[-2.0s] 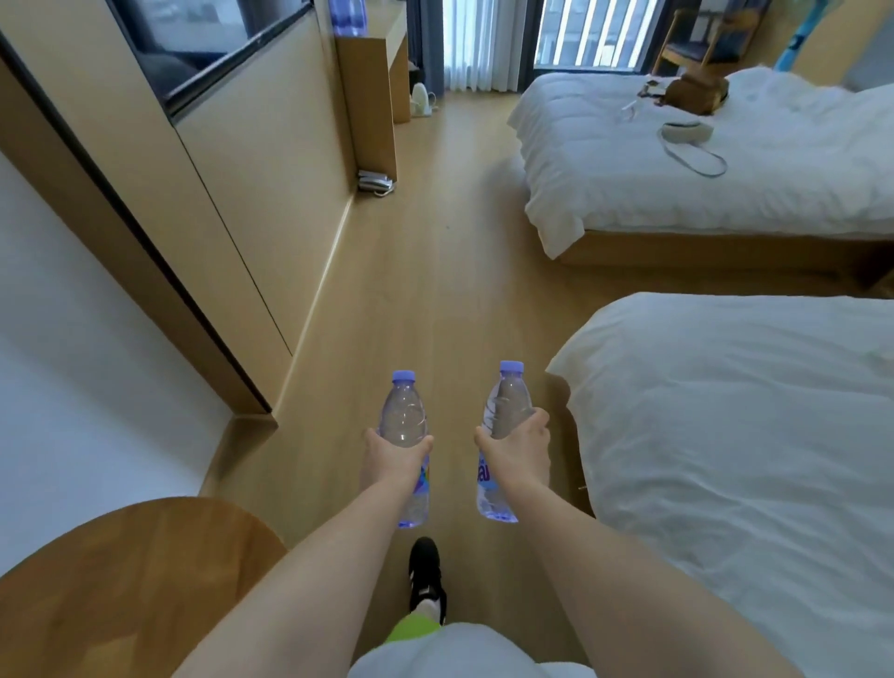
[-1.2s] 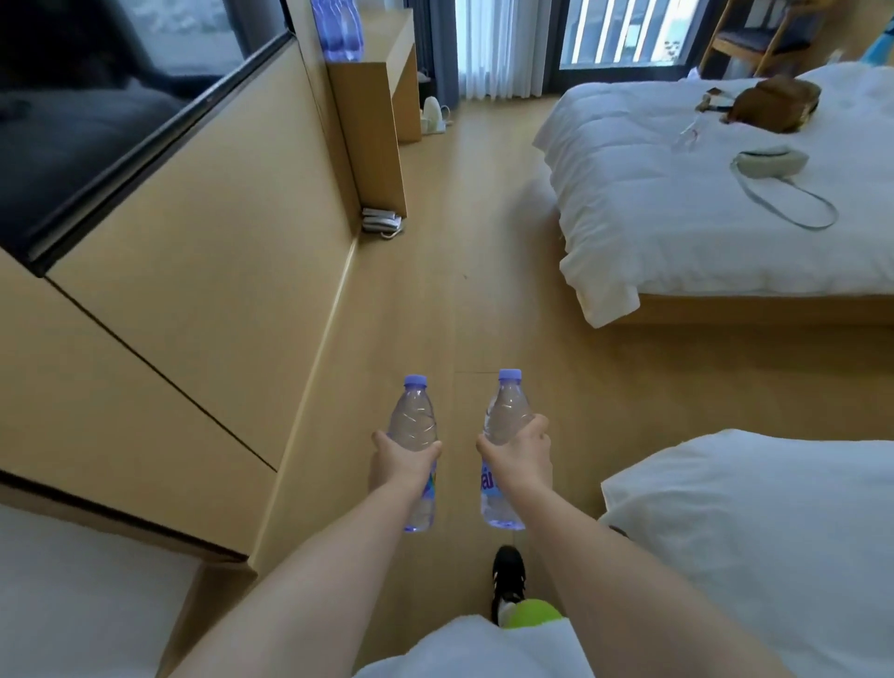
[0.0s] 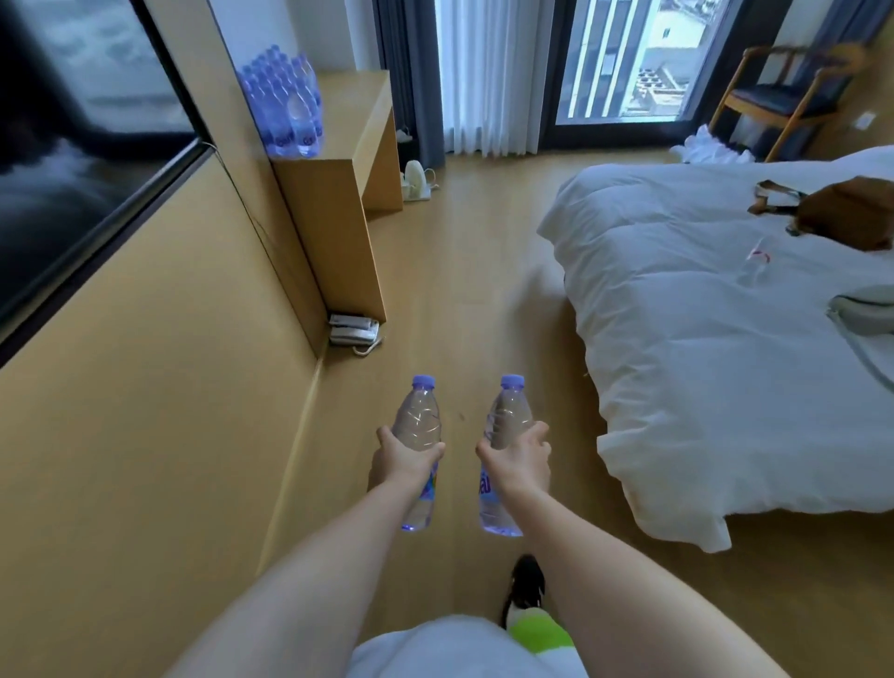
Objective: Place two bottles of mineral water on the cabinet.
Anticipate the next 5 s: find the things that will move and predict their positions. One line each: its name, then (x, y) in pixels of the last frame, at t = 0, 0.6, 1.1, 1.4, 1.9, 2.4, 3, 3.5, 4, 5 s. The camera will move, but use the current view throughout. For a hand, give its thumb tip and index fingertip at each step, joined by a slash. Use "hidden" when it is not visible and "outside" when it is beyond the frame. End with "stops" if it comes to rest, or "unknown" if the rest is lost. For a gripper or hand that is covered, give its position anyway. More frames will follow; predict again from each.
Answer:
clear water bottle with blue cap: (416, 452) (458, 247) (435, 169) (421, 135) (411, 100) (379, 73) (342, 56) (328, 51) (313, 55) (299, 61)
clear water bottle with blue cap: (507, 454) (515, 247) (476, 173) (463, 143) (441, 99) (406, 72) (354, 44) (334, 40) (319, 43) (306, 47)
left hand: (442, 442)/(396, 437) (468, 261)/(439, 265) (447, 185)/(425, 190) (433, 153)/(413, 159) (416, 118)/(401, 125) (382, 90)/(368, 98) (347, 78)/(333, 80) (332, 75)/(317, 75) (318, 82)/(311, 86) (305, 86)/(297, 95)
right hand: (480, 439)/(523, 433) (493, 255)/(520, 253) (463, 183)/(485, 183) (451, 155)/(471, 155) (430, 116)/(443, 114) (397, 90)/(407, 88) (348, 71)/(350, 66) (334, 74)/(323, 68) (321, 74)/(312, 80) (308, 82)/(301, 80)

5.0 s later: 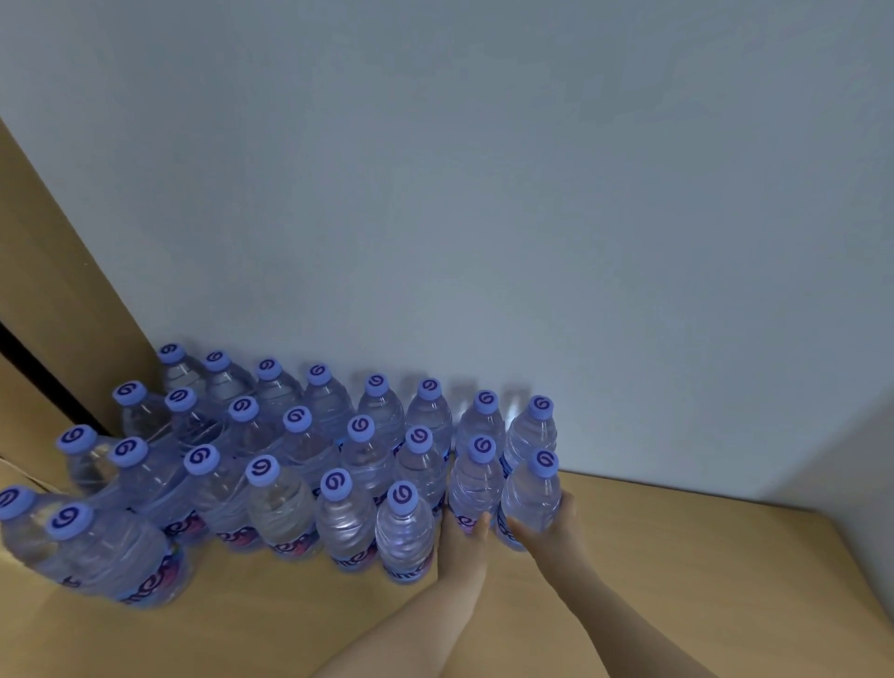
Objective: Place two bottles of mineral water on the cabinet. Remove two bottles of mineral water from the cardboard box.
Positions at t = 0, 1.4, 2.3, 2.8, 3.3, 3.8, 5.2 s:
clear water bottle with blue cap: (475, 484) (468, 527) hidden hidden hidden hidden hidden
clear water bottle with blue cap: (529, 498) (526, 543) hidden hidden hidden hidden hidden
left hand: (485, 511)/(461, 494) outside unknown
right hand: (502, 520)/(537, 495) outside outside outside outside outside outside

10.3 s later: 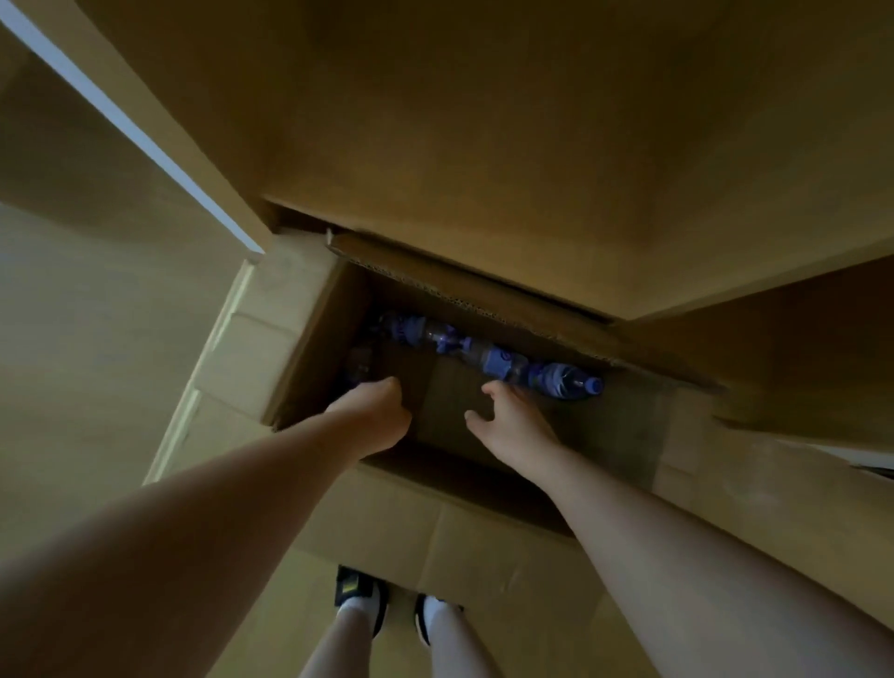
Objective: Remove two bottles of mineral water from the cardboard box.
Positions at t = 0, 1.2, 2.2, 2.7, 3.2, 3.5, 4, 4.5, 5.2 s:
clear water bottle with blue cap: (415, 331) (415, 331) (411, 377) (363, 366) (364, 363) (373, 372) (400, 380) (400, 381) (321, 407)
clear water bottle with blue cap: (359, 366) (359, 366) (359, 366) (385, 375) (411, 383) (426, 388) (459, 397) (458, 401) (433, 430)
left hand: (398, 402)/(394, 394) (400, 368)/(400, 375) (430, 392)/(420, 376) (388, 380)/(373, 371) (381, 379)/(366, 362) (392, 386)/(370, 365) (417, 396)/(405, 385) (425, 393)/(397, 381) (360, 404)/(302, 402)
right hand: (463, 407)/(479, 380) (441, 357)/(440, 356) (457, 347)/(445, 366) (396, 388)/(395, 389) (388, 377)/(390, 375) (419, 393)/(425, 390) (439, 411)/(473, 388) (439, 399)/(447, 390) (399, 397)/(450, 400)

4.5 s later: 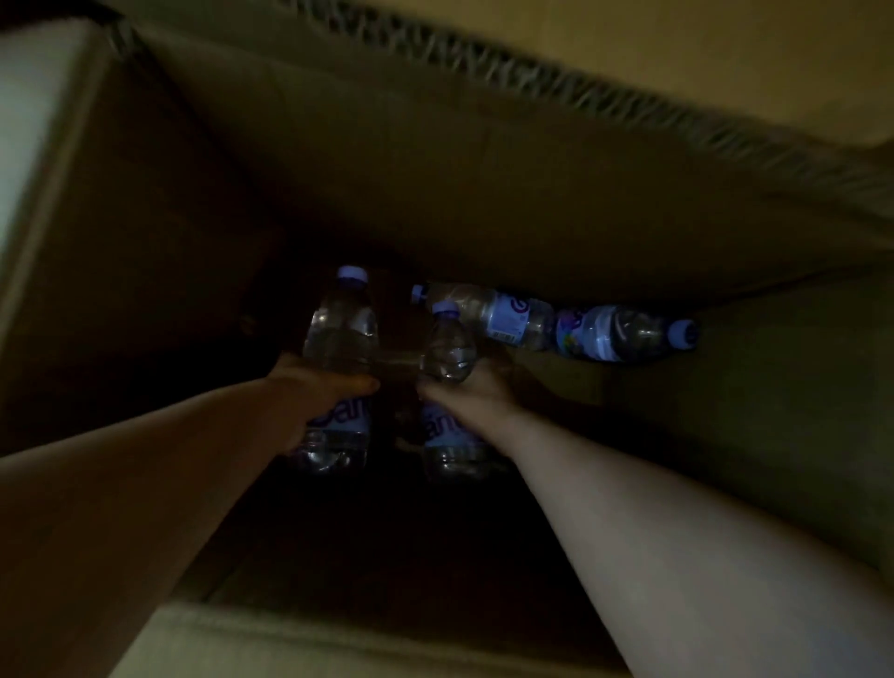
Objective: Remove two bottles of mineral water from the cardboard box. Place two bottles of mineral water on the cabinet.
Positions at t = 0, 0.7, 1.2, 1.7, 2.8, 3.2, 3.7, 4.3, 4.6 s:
clear water bottle with blue cap: (339, 370) outside hidden hidden hidden hidden hidden hidden hidden
left hand: (388, 387)/(341, 368) outside unknown
right hand: (417, 390)/(430, 371) (84, 530)/(405, 454) unknown

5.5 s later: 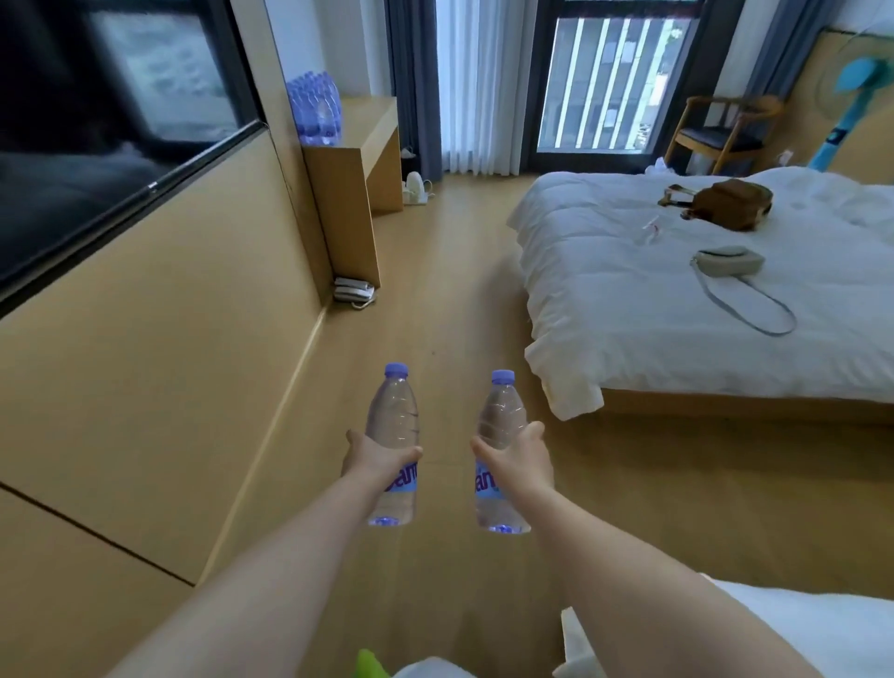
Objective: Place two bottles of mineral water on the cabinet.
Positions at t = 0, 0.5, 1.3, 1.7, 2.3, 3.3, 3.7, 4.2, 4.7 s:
clear water bottle with blue cap: (393, 445) (430, 328) (438, 230) (439, 190) (420, 151) (391, 117) (373, 116) (351, 116) (340, 108)
clear water bottle with blue cap: (501, 452) (499, 333) (482, 232) (477, 189) (452, 150) (412, 114) (391, 109) (361, 107) (345, 107)
left hand: (420, 448)/(371, 441) (450, 328)/(419, 323) (451, 228)/(429, 227) (450, 188)/(431, 190) (430, 149)/(415, 151) (398, 113)/(387, 119) (378, 110)/(369, 118) (357, 112)/(346, 117) (346, 111)/(337, 104)
right hand: (472, 437)/(513, 437) (477, 323)/(506, 324) (467, 226)/(487, 227) (464, 183)/(481, 185) (442, 144)/(456, 148) (403, 109)/(413, 113) (382, 105)/(392, 107) (354, 104)/(358, 106) (346, 107)/(337, 106)

